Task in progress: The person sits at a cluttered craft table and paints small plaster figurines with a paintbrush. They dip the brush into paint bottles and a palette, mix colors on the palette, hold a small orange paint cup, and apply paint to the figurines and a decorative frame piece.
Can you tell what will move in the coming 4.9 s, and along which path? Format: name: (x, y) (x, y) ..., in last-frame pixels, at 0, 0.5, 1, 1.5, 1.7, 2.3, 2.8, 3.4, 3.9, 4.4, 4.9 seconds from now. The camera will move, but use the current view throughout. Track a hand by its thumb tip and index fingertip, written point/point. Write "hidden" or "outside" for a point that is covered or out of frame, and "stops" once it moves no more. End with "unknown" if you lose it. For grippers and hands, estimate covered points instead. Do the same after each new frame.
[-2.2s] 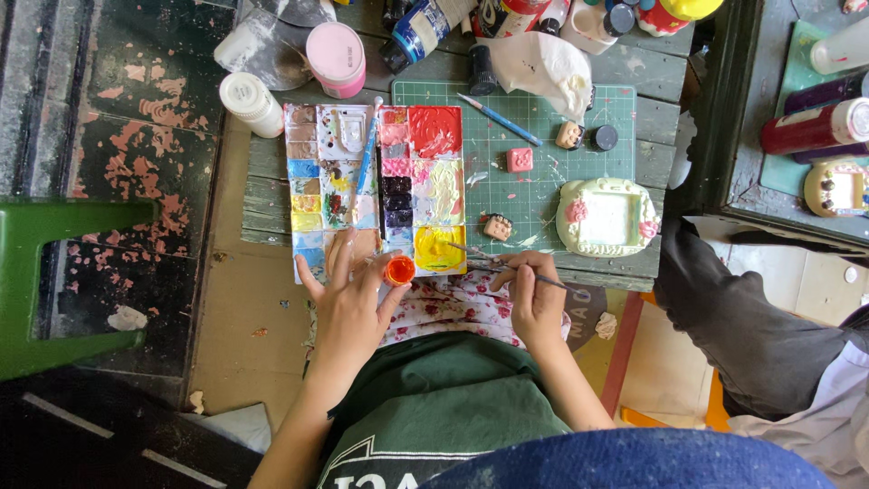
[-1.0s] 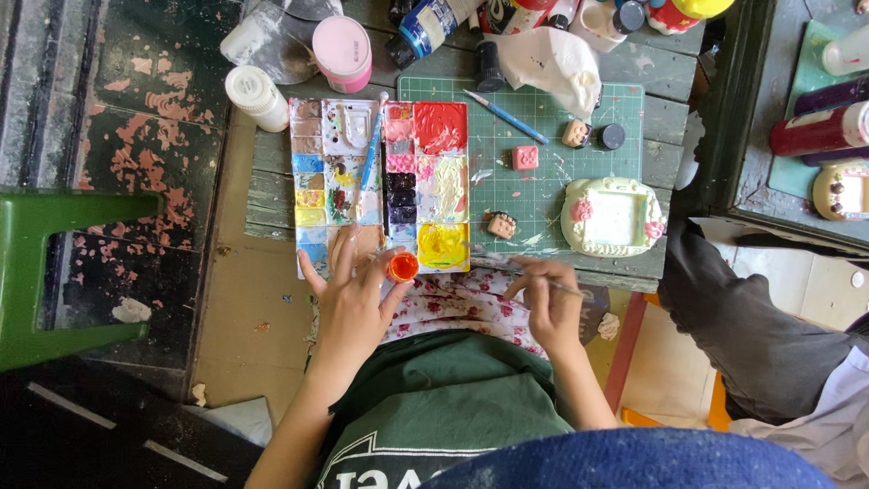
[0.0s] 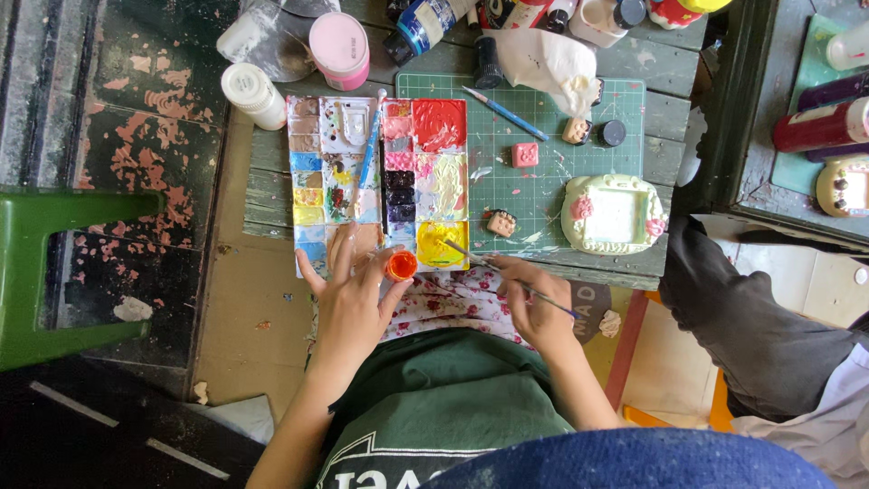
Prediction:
right hand: (509, 278)/(508, 273) (506, 275)/(508, 269) (510, 276)/(513, 267) (518, 275)/(518, 267) (527, 267)/(525, 260) (536, 269)/(531, 264) (491, 278)/(494, 269) (511, 274)/(512, 265) (520, 276)/(517, 270) (528, 265)/(522, 262) (519, 265)/(513, 261)

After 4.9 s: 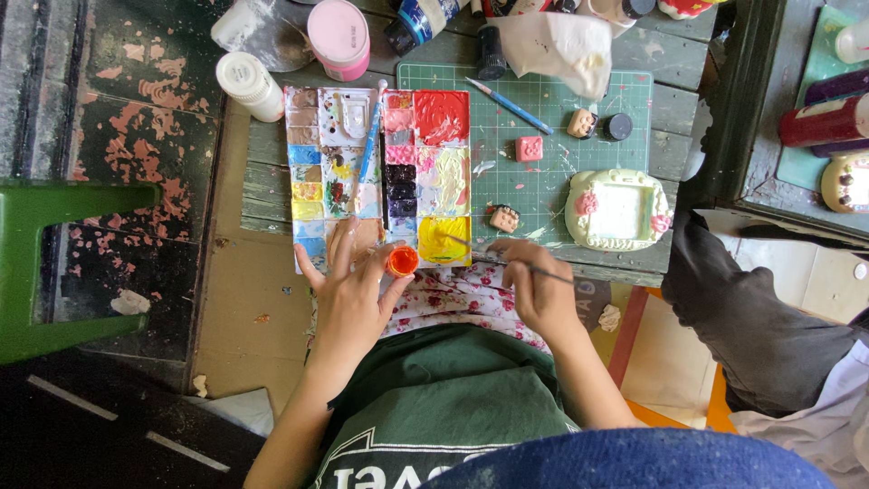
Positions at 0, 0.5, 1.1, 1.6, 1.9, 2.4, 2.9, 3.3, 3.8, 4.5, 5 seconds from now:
long paintbrush with yellow-coated tip: (504, 258) (516, 261) (523, 251) (519, 255) (531, 255) (531, 271) (517, 264) (560, 248) (538, 243) (521, 248) (524, 249)
small orange paint cup: (402, 261) (403, 261) (401, 262) (402, 261) (400, 261) (400, 261) (400, 261) (394, 264) (382, 259) (402, 262) (400, 264)
right hand: (520, 259)/(515, 255) (532, 260)/(528, 258) (546, 248)/(535, 247) (532, 256)/(527, 252) (541, 258)/(536, 253) (533, 271)/(528, 265) (529, 265)/(525, 260) (589, 256)/(579, 253) (548, 244)/(541, 241) (528, 250)/(522, 245) (527, 253)/(526, 245)

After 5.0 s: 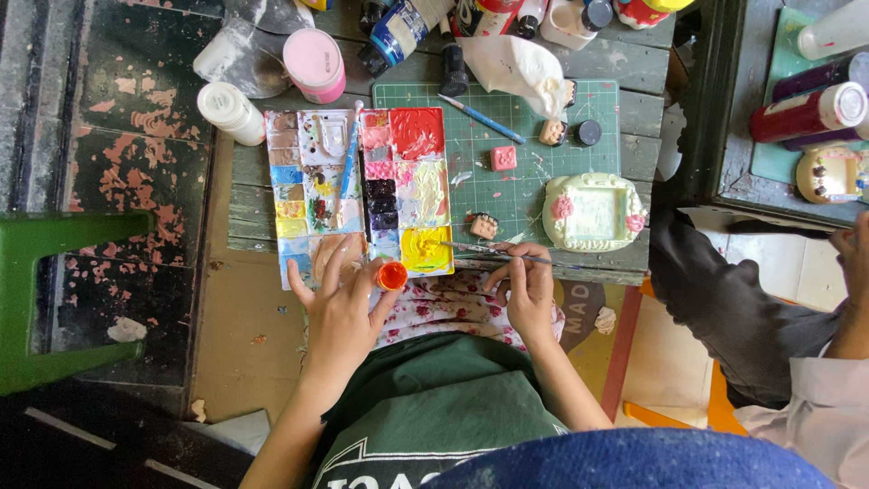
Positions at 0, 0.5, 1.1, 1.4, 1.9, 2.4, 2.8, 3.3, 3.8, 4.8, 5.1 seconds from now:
long paintbrush with yellow-coated tip: (513, 255) (501, 260) (531, 256) (742, 235) (623, 131) (604, 233) (612, 234) (622, 226) (620, 221) (623, 207) (576, 195)
small orange paint cup: (391, 276) (390, 279) (391, 281) (381, 271) (473, 222) (525, 264) (529, 275) (529, 255) (526, 259) (514, 228) (511, 226)
black paint cup lid: (588, 132) (588, 132) (588, 132) (588, 132) (589, 145) (565, 259) (574, 261) (571, 255) (563, 251) (546, 230) (539, 226)
left hand: (398, 287)/(380, 260) (399, 290)/(383, 260) (399, 292)/(387, 262) (398, 282)/(386, 253) (467, 245)/(451, 207) (518, 291)/(519, 255) (517, 251)/(521, 305) (529, 274)/(530, 257) (520, 244)/(505, 270) (526, 241)/(519, 214) (522, 248)/(509, 213)
right hand: (516, 259)/(515, 251) (510, 261)/(515, 256) (548, 263)/(552, 260) (744, 220)/(739, 222) (574, 163)/(610, 138) (555, 285)/(613, 274) (566, 290)/(620, 276) (553, 289)/(619, 275) (550, 286)/(612, 268) (540, 272)/(572, 251) (523, 231)/(552, 218)

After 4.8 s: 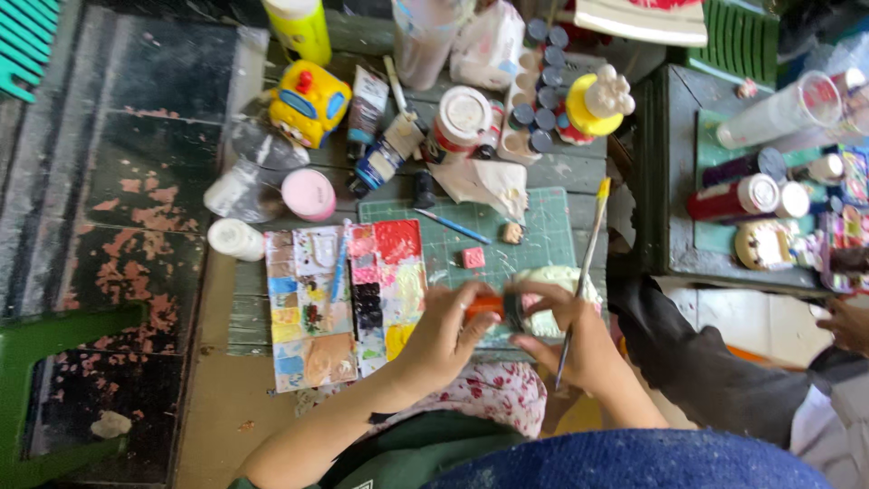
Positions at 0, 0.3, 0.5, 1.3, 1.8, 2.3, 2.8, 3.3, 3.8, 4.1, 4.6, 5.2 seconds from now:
long paintbrush with yellow-coated tip: (581, 283) (542, 269) (526, 285) (609, 317) (530, 339) (531, 323) (516, 356) (517, 325) (520, 311) (497, 329) (468, 332) (467, 330)
small orange paint cup: (485, 310) (482, 308) (469, 320) (321, 146) (333, 162) stops
black paint cup lid: (513, 311) (509, 303) (491, 321) (325, 138) (333, 156) stops
left hand: (498, 318)/(491, 292) (496, 323)/(483, 291) (479, 325)/(488, 327) (341, 148)/(308, 121) (352, 164)/(321, 135) (226, 266)/(222, 270) (298, 334)/(288, 333) (319, 329)/(307, 334) (354, 317)/(344, 323) (393, 340)/(382, 329) stops
right hand: (515, 343)/(542, 323) (499, 303)/(523, 290) (478, 338)/(505, 323) (638, 340)/(609, 318) (546, 340)/(536, 335) (544, 324)/(547, 324) (513, 351)/(517, 343) (525, 327)/(530, 325) (533, 309)/(533, 308) (506, 323)/(500, 319) (479, 331)/(476, 325) (477, 332)/(475, 325)

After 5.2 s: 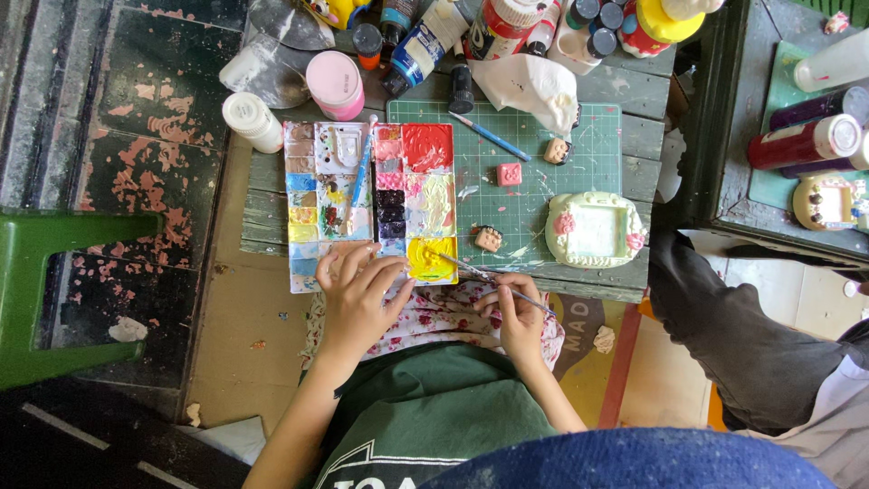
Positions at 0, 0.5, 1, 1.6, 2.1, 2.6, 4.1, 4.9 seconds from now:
long paintbrush with yellow-coated tip: (489, 277) (491, 277) (492, 280) (502, 300) (501, 298) (499, 298) (522, 261) (522, 265)
right hand: (500, 280)/(498, 272) (502, 278)/(501, 271) (502, 282)/(507, 275) (513, 305)/(513, 299) (514, 301)/(511, 297) (506, 304)/(505, 297) (534, 260)/(528, 257) (529, 268)/(531, 264)

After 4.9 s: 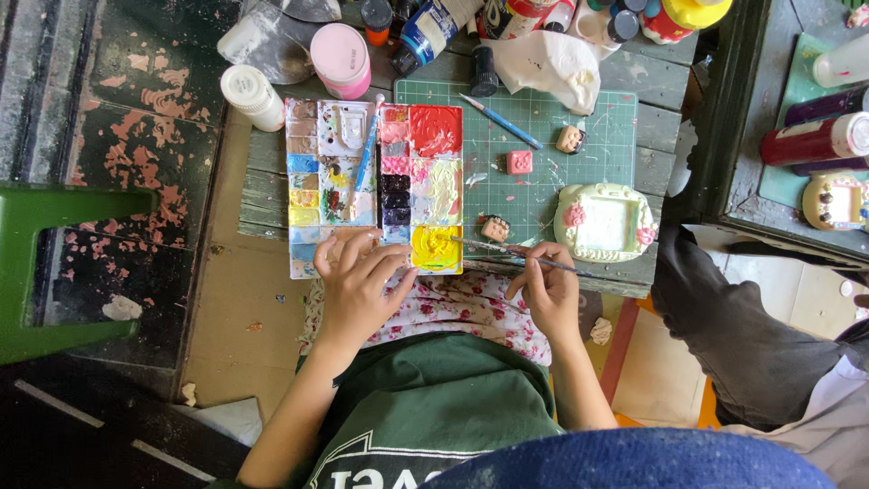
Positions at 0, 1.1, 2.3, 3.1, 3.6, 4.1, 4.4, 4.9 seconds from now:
long paintbrush with yellow-coated tip: (524, 257) (522, 255) (608, 278) (574, 291) (572, 297) (583, 290) (606, 282) (580, 292)
small plaster face figurine with black hair: (494, 228) (494, 228) (474, 254) (467, 294) (469, 307) (467, 306) stops
left hand: (415, 266)/(403, 260) (415, 267)/(403, 259) (481, 267)/(461, 246) (457, 307)/(471, 271) (456, 318)/(471, 283) (456, 315)/(470, 281) (453, 311)/(466, 282) (454, 305)/(464, 276)
right hand: (531, 260)/(533, 256) (532, 262)/(535, 258) (620, 282)/(621, 275) (587, 286)/(569, 286) (585, 295)/(571, 292) (592, 290)/(577, 288) (617, 282)/(602, 279) (573, 286)/(564, 288)

